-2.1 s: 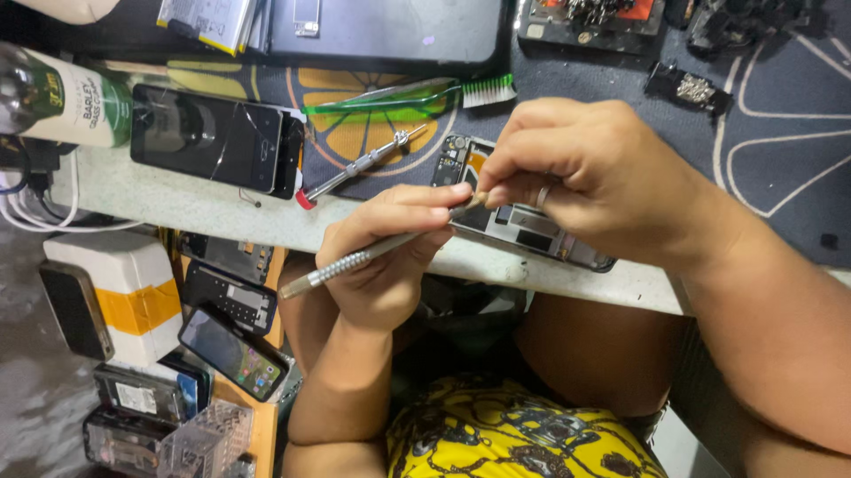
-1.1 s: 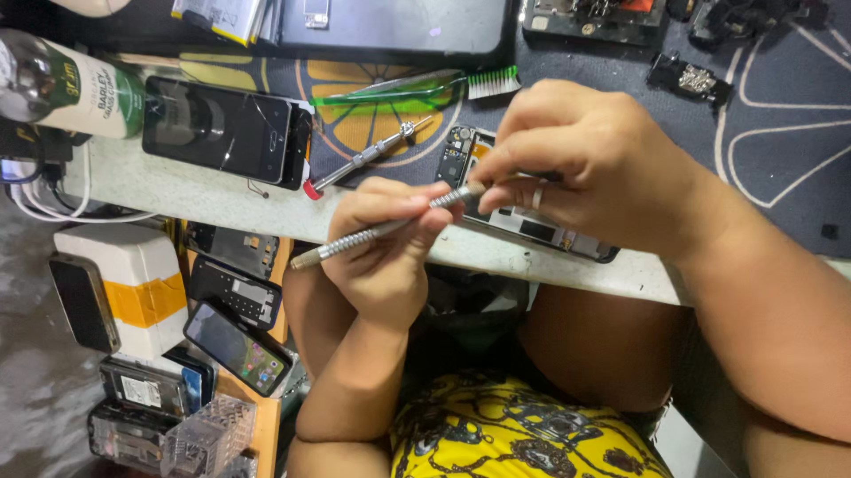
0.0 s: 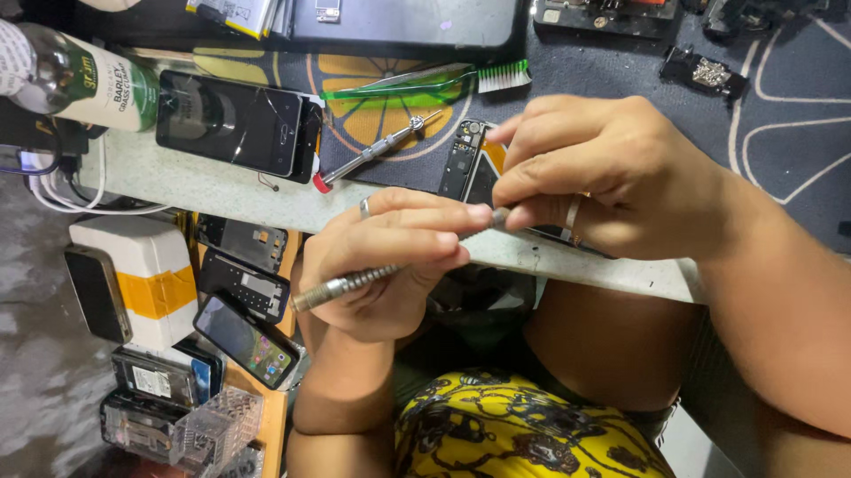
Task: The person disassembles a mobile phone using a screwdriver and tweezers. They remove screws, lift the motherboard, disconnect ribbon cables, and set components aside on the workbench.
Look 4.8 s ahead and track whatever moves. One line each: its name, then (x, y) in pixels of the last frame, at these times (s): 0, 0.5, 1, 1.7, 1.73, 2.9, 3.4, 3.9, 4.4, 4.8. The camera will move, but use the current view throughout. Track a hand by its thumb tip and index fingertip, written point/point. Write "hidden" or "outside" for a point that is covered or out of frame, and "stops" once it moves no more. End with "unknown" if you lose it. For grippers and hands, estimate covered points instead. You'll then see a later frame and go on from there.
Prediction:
silver craft knife: (396, 266) (390, 269) (400, 242) (401, 216) (399, 216) (396, 189) (400, 189) (403, 187) (398, 182) (396, 176)
opened phone chassis: (489, 165) (489, 165) (537, 187) (538, 189) (538, 189) (541, 192) (539, 194) (543, 200) (537, 205) (532, 206)
left hand: (464, 249)/(443, 239) (492, 250)/(478, 225) (449, 175)/(430, 170) (462, 170)/(450, 150) (461, 169)/(447, 151) (462, 163)/(436, 155) (461, 164)/(444, 156) (466, 161)/(446, 154) (459, 164)/(438, 158) (446, 156)/(427, 149)
right hand: (511, 225)/(504, 205) (511, 225)/(497, 209) (528, 138)/(523, 119) (532, 144)/(530, 131) (532, 144)/(529, 130) (536, 149)/(530, 132) (536, 148)/(530, 134) (518, 147)/(509, 131) (502, 156)/(516, 145) (496, 156)/(507, 140)

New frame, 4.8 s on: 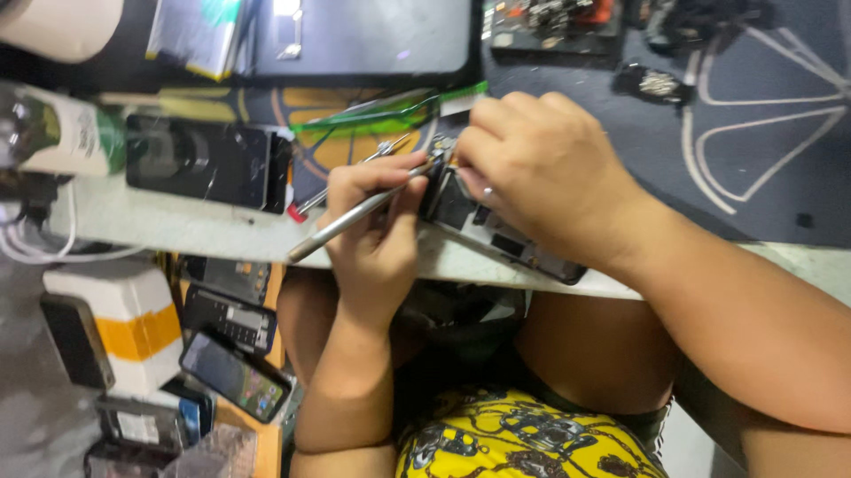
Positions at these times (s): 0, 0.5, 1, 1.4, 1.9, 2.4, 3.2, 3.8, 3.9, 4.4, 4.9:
silver craft knife: (368, 206) (372, 215) (377, 221) (413, 239) (412, 238) (424, 238) (356, 240) (367, 252) (367, 247) (412, 256) (417, 249)
opened phone chassis: (500, 226) (459, 204) (465, 189) (467, 183) (465, 187) (465, 186) (515, 213) (507, 209) (505, 209) (507, 215) (509, 219)
left hand: (416, 183)/(396, 178) (422, 184)/(400, 182) (434, 182)/(414, 179) (453, 199)/(453, 194) (461, 204)/(449, 199) (468, 199)/(451, 193) (418, 195)/(399, 188) (426, 186)/(414, 182) (426, 186)/(414, 182) (422, 196)/(423, 182) (420, 189)/(422, 180)
right hand: (463, 179)/(472, 164) (470, 224)/(486, 215) (475, 221)/(494, 219) (475, 222)/(489, 226) (473, 219)/(494, 221) (470, 224)/(497, 216) (533, 170)/(531, 164) (570, 223)/(556, 222) (577, 220)/(556, 222) (590, 204)/(550, 169) (612, 200)/(542, 164)

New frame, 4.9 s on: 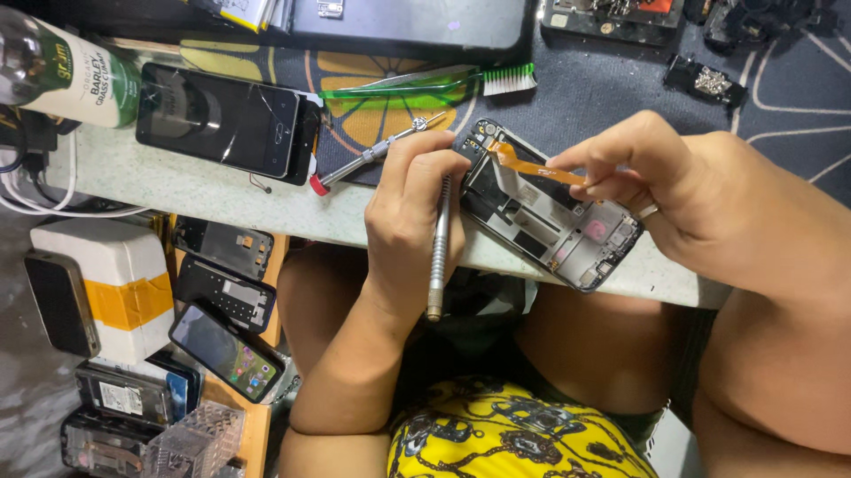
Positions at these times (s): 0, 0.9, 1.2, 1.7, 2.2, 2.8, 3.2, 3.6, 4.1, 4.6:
silver craft knife: (441, 232) (447, 234) (449, 233) (443, 237) (421, 239) (368, 214) (366, 228) (266, 239) (426, 167) (435, 161)
opened phone chassis: (545, 207) (546, 211) (552, 212) (552, 216) (557, 223) (562, 211) stops
orange ribbon cable: (535, 169) (530, 186) (520, 187) (518, 174) (525, 185) (535, 161) (542, 157) (536, 186) (533, 171) (533, 171)
left hand: (450, 168)/(456, 158) (455, 170)/(458, 157) (457, 167)/(461, 160) (453, 167)/(457, 161) (474, 169)/(458, 161) (439, 193)/(414, 184) (437, 196)/(422, 187) (373, 213)/(359, 197) (418, 192)/(405, 181) (372, 178)/(374, 144)
right hand: (650, 196)/(586, 151) (631, 224)/(562, 187) (577, 250)/(570, 173) (549, 179)/(555, 99) (548, 178)/(528, 164) (556, 176)/(538, 146) (565, 180)/(556, 149) (566, 178)/(553, 159) (545, 189)/(530, 171) (564, 194)/(537, 181)

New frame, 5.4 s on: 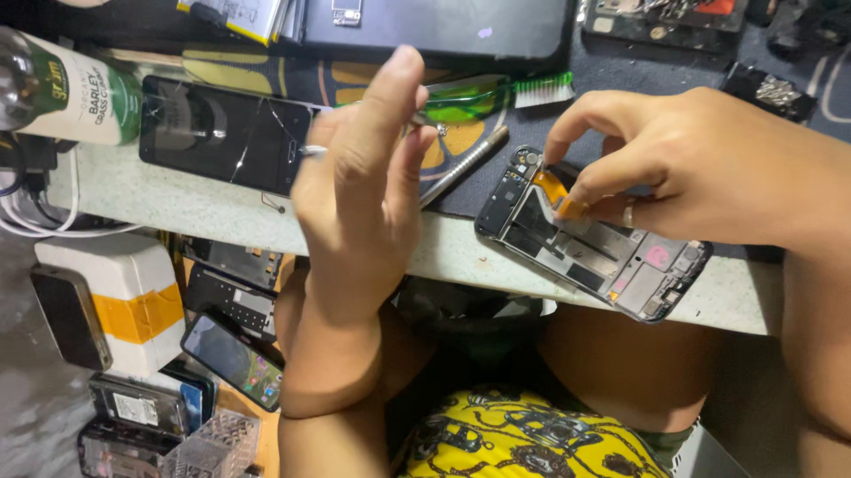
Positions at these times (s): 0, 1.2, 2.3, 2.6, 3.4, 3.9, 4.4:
silver screwdriver with red cap: (420, 119) hidden hidden hidden hidden (471, 161) (480, 175)
left hand: (424, 123)/(389, 81) (484, 181)/(499, 144) (541, 183)/(528, 140) (499, 183)/(518, 130) (495, 183)/(504, 138) (499, 162)/(442, 108) (493, 180)/(413, 121)
right hand: (597, 229)/(563, 213) (598, 222)/(556, 212) (585, 222)/(562, 208) (645, 207)/(568, 214) (546, 182)/(537, 176) (533, 227)/(534, 175) (536, 199)/(544, 175)

